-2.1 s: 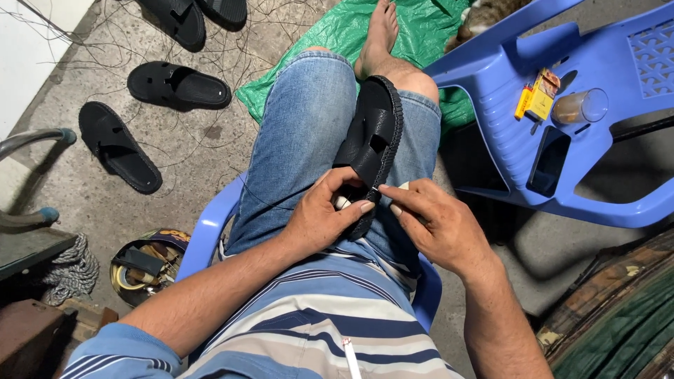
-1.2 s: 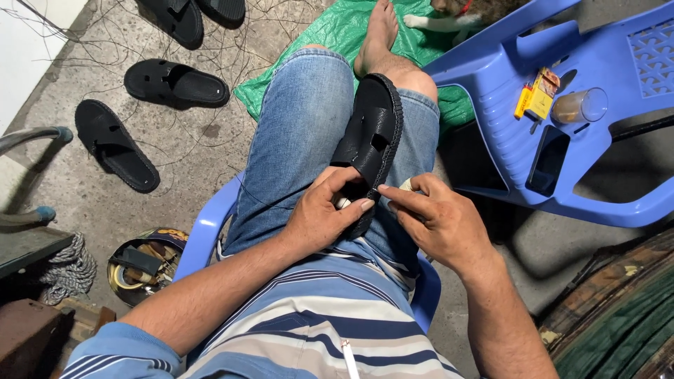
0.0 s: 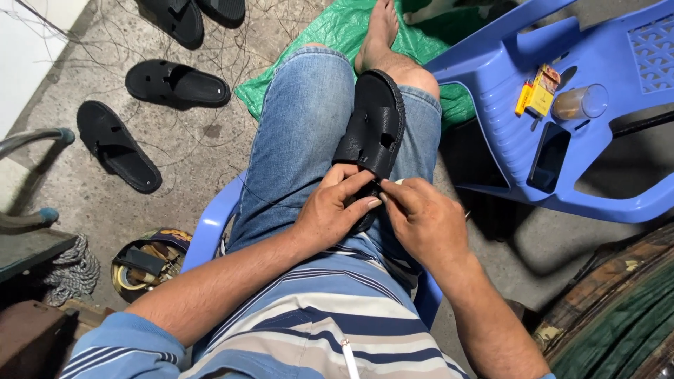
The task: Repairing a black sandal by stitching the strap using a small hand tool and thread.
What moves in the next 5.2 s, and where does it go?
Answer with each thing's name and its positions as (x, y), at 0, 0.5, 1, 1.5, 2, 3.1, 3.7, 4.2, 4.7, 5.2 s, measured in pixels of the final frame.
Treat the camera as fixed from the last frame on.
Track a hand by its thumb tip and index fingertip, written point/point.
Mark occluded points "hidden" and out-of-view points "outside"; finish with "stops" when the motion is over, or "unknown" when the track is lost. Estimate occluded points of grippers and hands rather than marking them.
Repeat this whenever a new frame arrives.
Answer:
black sandal: (374, 139) (374, 150) (374, 148) (373, 146) (377, 144) (369, 152) (371, 151) (374, 157) (369, 163) (373, 150)
small stitching awl: (390, 192) (397, 194) (391, 192) (425, 193) (412, 198) (653, 220) (418, 192) (416, 202) (408, 196) (400, 190)
black stitching thread: hidden (360, 205) (366, 185) (397, 185) (382, 185) hidden (384, 183) (381, 188) hidden hidden
left hand: (375, 200)/(377, 170) (338, 221)/(340, 216) (358, 186)/(352, 171) (365, 196)/(377, 170) (373, 192)/(378, 185) (346, 201)/(354, 185) (348, 238)/(367, 253) (358, 194)/(369, 181) (296, 193)/(299, 176) (372, 207)/(367, 167)
right hand: (388, 198)/(381, 184) (396, 201)/(385, 190) (389, 201)/(382, 187) (442, 217)/(413, 180) (388, 199)/(382, 184) (590, 201)/(602, 182) (392, 184)/(390, 179) (387, 194)/(386, 189) (484, 219)/(480, 196) (409, 206)/(391, 187)

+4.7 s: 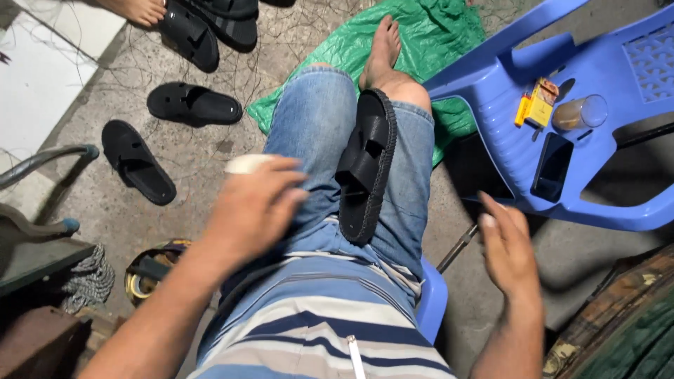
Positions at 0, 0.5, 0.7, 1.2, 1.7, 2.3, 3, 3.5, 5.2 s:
black sandal: (368, 165) (370, 153) (374, 151) (372, 141) (373, 139) (368, 142) (373, 149) (375, 144) (374, 155)
small stitching awl: (407, 198) (397, 191) (399, 190) (403, 187) (415, 186) (389, 189) (408, 199) (437, 215) (440, 216)
left hand: (298, 193)/(301, 178) (372, 208)/(366, 169) (371, 208)/(370, 171) (385, 202)/(382, 178) (386, 200)/(389, 177) (353, 207)/(361, 200) (345, 196)/(384, 167) (384, 205)/(388, 194) (347, 198)/(353, 183)
right hand: (484, 220)/(479, 198) (407, 206)/(389, 188) (408, 204)/(391, 186) (404, 193)/(393, 179) (406, 189)/(403, 177) (392, 195)/(384, 180) (423, 217)/(403, 192) (426, 226)/(415, 185) (431, 198)/(437, 181)

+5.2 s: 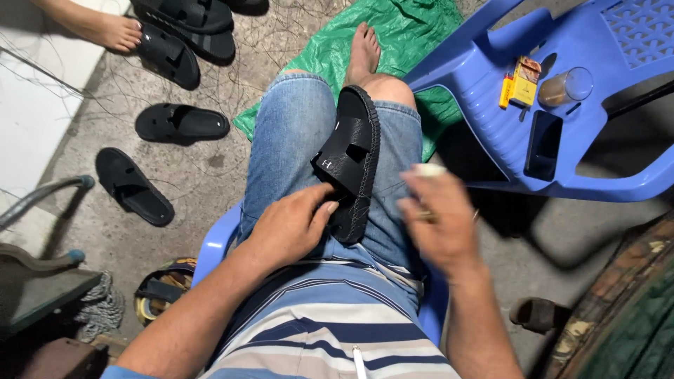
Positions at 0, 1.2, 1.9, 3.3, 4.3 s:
small stitching awl: (425, 214) (434, 206) (439, 239) (376, 198) (372, 197)
left hand: (331, 206)/(336, 190) (314, 205)/(327, 196) (325, 214)/(329, 192) (357, 208)/(347, 184) (343, 223)/(349, 219)
right hand: (415, 197)/(418, 179) (410, 194)/(406, 182) (415, 226)/(419, 200) (383, 213)/(365, 193) (372, 206)/(363, 194)

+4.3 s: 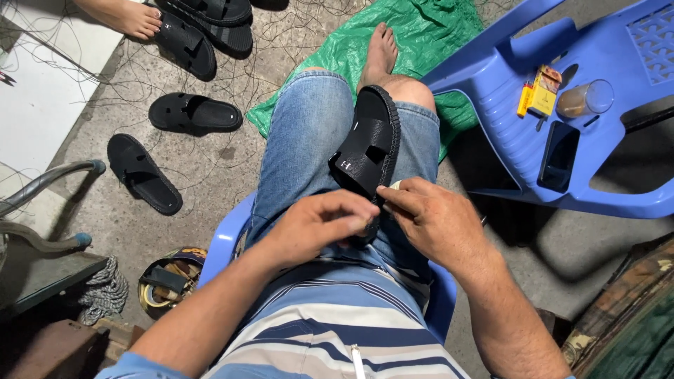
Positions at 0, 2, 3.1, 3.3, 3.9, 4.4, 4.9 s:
small stitching awl: (390, 199) hidden (414, 203) (409, 235) (404, 205) (399, 200) (405, 197)
left hand: (361, 224)/(367, 220) (340, 227)/(352, 210) (348, 198)/(356, 193) (321, 205)/(338, 196) (345, 213)/(349, 187) (366, 210)/(363, 181) (383, 206)/(382, 192)
right hand: (390, 208)/(380, 195) (573, 206)/(585, 195) (387, 194)/(385, 187) (384, 236)/(382, 227) (407, 213)/(393, 195) (406, 210)/(388, 193) (408, 205)/(394, 189)

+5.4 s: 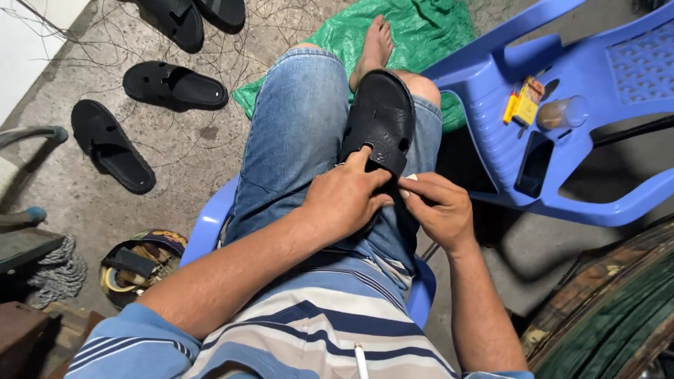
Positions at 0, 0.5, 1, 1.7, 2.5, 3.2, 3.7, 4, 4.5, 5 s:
black sandal: (379, 135) (434, 152) (361, 169) (367, 169) (367, 167) (384, 173) (374, 177) (368, 172) stops
small stitching awl: (413, 189) (457, 198) (393, 207) (395, 207) (449, 202) (440, 233) (409, 232) (634, 260) (424, 222) (426, 211)
black stitching thread: hidden hidden hidden hidden (412, 195) (402, 221) (383, 229) (387, 220) (392, 205) (392, 201)
left hand: (388, 203)/(388, 181) (391, 230)/(404, 204) (341, 235)/(349, 193) (359, 223)/(365, 216) (341, 220)/(379, 185) (390, 220)/(393, 217) (376, 235)/(377, 229) (370, 232)/(373, 227) (341, 215)/(345, 202) (350, 247)/(357, 206)
right hand: (405, 193)/(401, 180) (457, 196)/(458, 185) (392, 214)/(388, 197) (397, 218)/(385, 202) (460, 224)/(436, 190) (410, 229)/(404, 224) (391, 231)/(390, 225) (628, 227)/(652, 232) (405, 216)/(408, 199) (401, 203)/(398, 198)

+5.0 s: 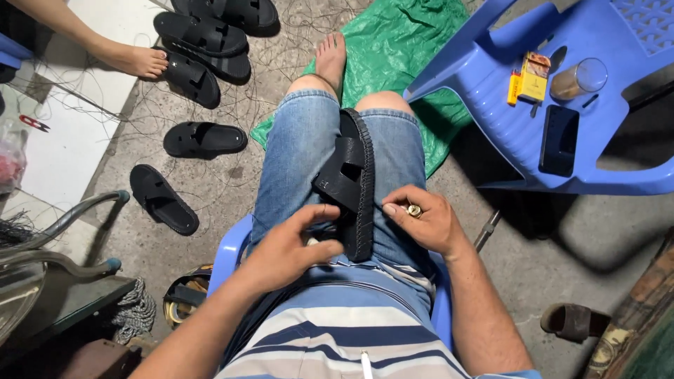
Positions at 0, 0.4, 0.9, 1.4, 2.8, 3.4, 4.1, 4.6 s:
small stitching awl: (413, 210) (408, 216) (383, 229) (385, 239) (409, 192) (411, 196) (388, 180) (410, 184)
cigarette: (366, 365) (366, 365) (366, 365) (366, 365) hidden (505, 298) hidden hidden
left hand: (335, 254)/(341, 215) (338, 217)/(346, 218) (351, 214)/(347, 195) (350, 237)/(348, 211) unknown
right hand: (387, 206)/(384, 201) (382, 207)/(375, 202) (361, 228)/(371, 203) (362, 240)/(370, 210) (403, 190)/(404, 161) (402, 189)/(407, 162) (384, 180)/(385, 153) (411, 185)/(410, 160)

